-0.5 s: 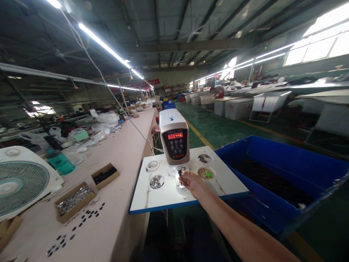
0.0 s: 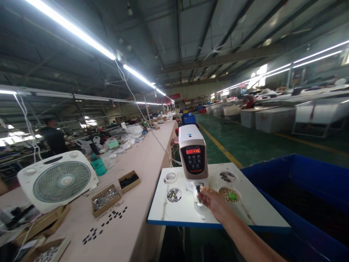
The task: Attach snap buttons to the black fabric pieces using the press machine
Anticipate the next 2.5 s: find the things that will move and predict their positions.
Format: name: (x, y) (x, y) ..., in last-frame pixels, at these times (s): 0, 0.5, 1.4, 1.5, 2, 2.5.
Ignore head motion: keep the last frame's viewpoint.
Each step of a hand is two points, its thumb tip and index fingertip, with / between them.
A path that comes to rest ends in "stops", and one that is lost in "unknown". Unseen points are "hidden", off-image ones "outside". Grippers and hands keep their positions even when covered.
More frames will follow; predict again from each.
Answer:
black printed fabric piece: hidden outside (203, 249) (201, 242) (201, 224) (200, 227)
right hand: (199, 190)/(200, 188) outside/(192, 232) (204, 219)/(207, 228) (202, 210)/(203, 217) (201, 194)/(200, 197) (200, 194)/(199, 196)

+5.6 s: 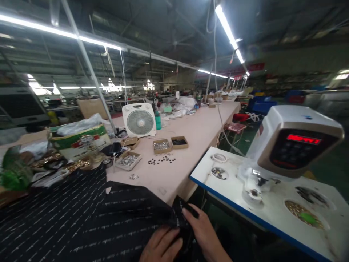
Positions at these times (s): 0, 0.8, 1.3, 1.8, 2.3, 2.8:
black printed fabric piece: (139, 222) (172, 248) (175, 250) (172, 252) (181, 257) (182, 244)
left hand: (173, 253)/(182, 244) (174, 216)/(174, 216) (177, 225)/(186, 202) (174, 234)/(175, 232) (176, 231)/(181, 230) (179, 228)/(184, 221)
right hand: (183, 207)/(179, 205) (196, 221)/(202, 189) (187, 219)/(184, 217) (189, 231)/(187, 226) (192, 222)/(186, 221) (188, 214)/(183, 212)

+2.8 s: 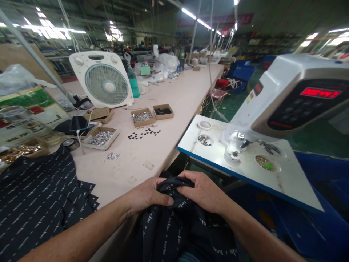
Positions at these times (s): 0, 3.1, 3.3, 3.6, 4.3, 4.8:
black printed fabric piece: (177, 218) hidden hidden (177, 216) (199, 246) (197, 244)
small black snap washer: hidden hidden (160, 136) (179, 179) (202, 227) (199, 224)
right hand: (181, 188)/(175, 187) (160, 129)/(159, 131) (161, 135)/(161, 136) (179, 181)/(180, 178) (203, 231)/(202, 228) (200, 225)/(199, 216)

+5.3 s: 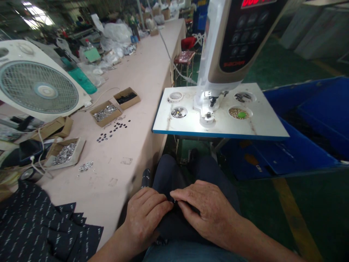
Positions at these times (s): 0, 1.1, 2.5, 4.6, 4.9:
black printed fabric piece: (174, 221) (167, 214) (186, 223) hidden (183, 200)
small black snap washer: hidden hidden hidden (142, 150) (187, 192)
left hand: (164, 212)/(173, 207) (177, 207)/(173, 203) (182, 236)/(175, 235) unknown
right hand: (182, 200)/(171, 197) (184, 202)/(170, 183) (194, 232)/(184, 230) (142, 151)/(144, 150) (187, 194)/(188, 188)

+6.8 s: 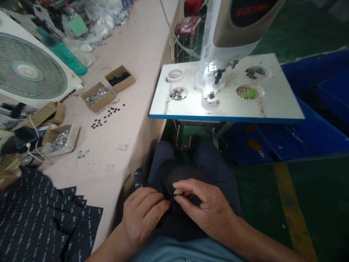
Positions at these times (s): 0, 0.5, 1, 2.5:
black printed fabric piece: (177, 206) (176, 207) (178, 207) (170, 214)
left hand: (163, 208)/(170, 205) (163, 210)/(170, 206) (163, 206)/(171, 206) (181, 218)/(177, 210)
right hand: (179, 196)/(172, 187) (177, 200)/(167, 194) (178, 206)/(164, 197) (181, 209)/(172, 187)

